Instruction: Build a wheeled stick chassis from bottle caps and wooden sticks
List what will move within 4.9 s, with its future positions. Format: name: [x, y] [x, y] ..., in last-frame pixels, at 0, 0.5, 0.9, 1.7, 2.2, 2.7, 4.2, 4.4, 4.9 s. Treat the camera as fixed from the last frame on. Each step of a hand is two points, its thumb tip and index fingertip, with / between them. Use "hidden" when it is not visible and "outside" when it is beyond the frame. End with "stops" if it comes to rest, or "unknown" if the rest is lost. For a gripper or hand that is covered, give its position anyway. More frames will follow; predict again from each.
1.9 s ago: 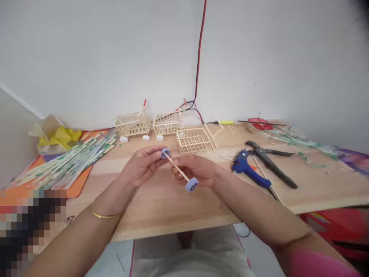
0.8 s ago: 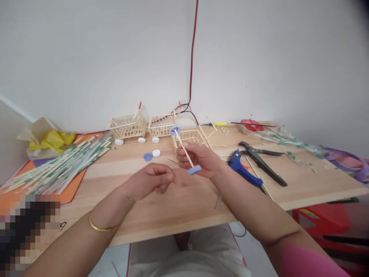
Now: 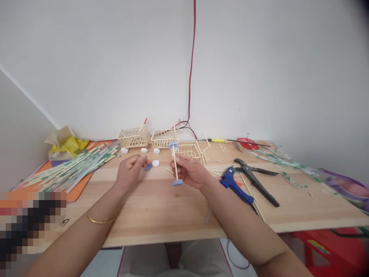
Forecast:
stick axle with two blue cap wheels: [175, 164] [172, 167] [167, 165] stops
left hand: [147, 156]/[148, 165] [175, 171]/[173, 175] [169, 171]/[167, 175] [168, 174]/[168, 177] [167, 173]/[169, 175] [167, 173]/[168, 175] [166, 170]/[166, 174] stops
right hand: [176, 159]/[175, 162] [173, 163]/[173, 167] [176, 159]/[173, 154] [172, 165]/[170, 156] [171, 166]/[169, 159] [170, 166]/[169, 161] [174, 165]/[173, 156] [174, 165]/[172, 156] [174, 165]/[173, 150]

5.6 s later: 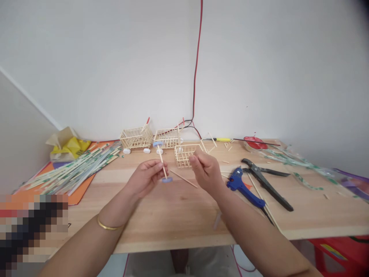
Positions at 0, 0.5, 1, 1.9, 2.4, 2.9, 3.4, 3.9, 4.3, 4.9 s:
stick axle with two blue cap wheels: [163, 162] [152, 155] [138, 150] [150, 155] [152, 161] [151, 162] [153, 161] [153, 160] stops
short wooden stick: [184, 178] [178, 176] [174, 186] [177, 190] stops
left hand: [165, 165]/[167, 165] [154, 158]/[157, 155] [141, 151]/[140, 153] [155, 158]/[156, 156] [160, 165]/[159, 161] [160, 166]/[161, 164] [160, 166]/[161, 165] [161, 165]/[161, 166] [160, 165]/[160, 164] [158, 163]/[158, 161]
right hand: [191, 157]/[199, 171] [176, 173]/[177, 175] [186, 189]/[184, 190] [174, 169]/[176, 161] [168, 175]/[175, 164] [167, 177]/[171, 166] [167, 178]/[170, 167] [167, 179]/[170, 168] [166, 179]/[172, 166] [168, 178]/[172, 163]

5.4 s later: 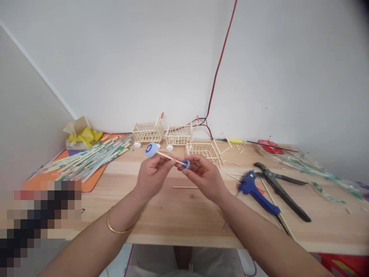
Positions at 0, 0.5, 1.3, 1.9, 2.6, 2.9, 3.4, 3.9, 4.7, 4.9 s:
stick axle with two blue cap wheels: [168, 158] [169, 157] [166, 151] [164, 155] [137, 139] [105, 132] [160, 155] [167, 157] [178, 170] [180, 169]
wheelless stick cart basket: [202, 152] [202, 152] [202, 152] [202, 152] [202, 152] [202, 152] [202, 152] [202, 152] [202, 157] [196, 158]
left hand: [175, 162]/[178, 160] [176, 162]/[178, 160] [167, 152]/[169, 149] [166, 156]/[168, 160] [142, 140]/[141, 143] [111, 131]/[111, 137] [161, 158]/[160, 163] [170, 160]/[172, 162] [183, 173]/[180, 175] [184, 173]/[182, 174]
right hand: [185, 172]/[186, 162] [184, 172]/[185, 163] [184, 172]/[186, 158] [185, 169]/[185, 155] [218, 147]/[216, 153] [233, 141]/[229, 149] [194, 163]/[191, 163] [203, 157]/[202, 162] [213, 160]/[212, 164] [208, 162]/[207, 165]

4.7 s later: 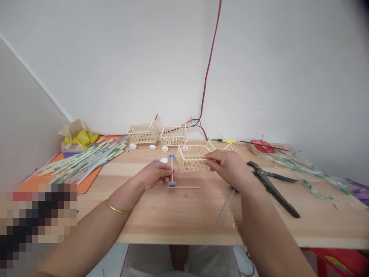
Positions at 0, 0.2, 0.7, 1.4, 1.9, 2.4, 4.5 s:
stick axle with two blue cap wheels: [172, 170] [173, 170] [173, 169] [173, 167] [173, 165] [174, 166] [132, 160]
wheelless stick cart basket: [194, 158] [188, 158] [185, 159] [185, 159] [186, 158] [186, 158] [207, 150]
left hand: [176, 173]/[174, 176] [177, 173]/[176, 174] [176, 173]/[175, 174] [173, 171]/[172, 172] [172, 173]/[169, 173] [174, 173]/[172, 173] [132, 153]/[129, 158]
right hand: [205, 160]/[204, 164] [200, 162]/[199, 165] [197, 163]/[196, 166] [195, 165]/[194, 168] [195, 165]/[193, 167] [194, 165]/[193, 167] [202, 155]/[200, 154]

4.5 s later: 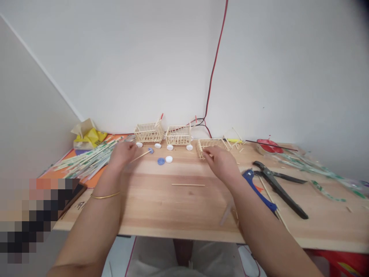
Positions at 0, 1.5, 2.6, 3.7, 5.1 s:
stick axle with two blue cap wheels: [138, 157] [142, 157] [142, 157] [142, 157] [168, 163]
short wooden stick: [189, 185] [181, 170] [194, 156] [198, 152] [194, 159]
blue bottle cap: [161, 161] [161, 159] [176, 162] [189, 188] [189, 188]
left hand: [138, 151]/[135, 155] [162, 162]/[165, 159] [179, 168]/[179, 161] [177, 169]/[178, 160] [176, 164]/[177, 165]
right hand: [206, 153]/[204, 152] [189, 173]/[185, 172] [195, 156]/[190, 160] [193, 156]/[190, 162] [183, 166]/[181, 158]

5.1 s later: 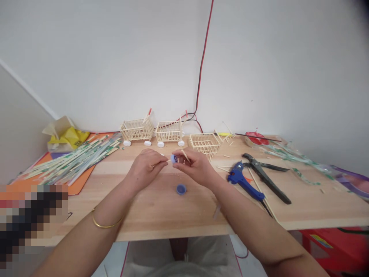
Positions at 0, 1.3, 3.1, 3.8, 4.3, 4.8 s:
stick axle with two blue cap wheels: [158, 163] [160, 160] [120, 146] [150, 158] [150, 160] [153, 166]
short wooden stick: [186, 156] [186, 158] [262, 130] [175, 175] [178, 172] [201, 148]
left hand: [167, 163]/[169, 163] [168, 160]/[169, 161] [125, 138]/[126, 137] [156, 148]/[157, 148] [156, 151]/[158, 150] [159, 158]/[162, 157]
right hand: [174, 165]/[172, 156] [173, 167]/[172, 156] [246, 125]/[242, 125] [159, 193]/[155, 165] [165, 180]/[164, 184] [188, 149]/[185, 153]

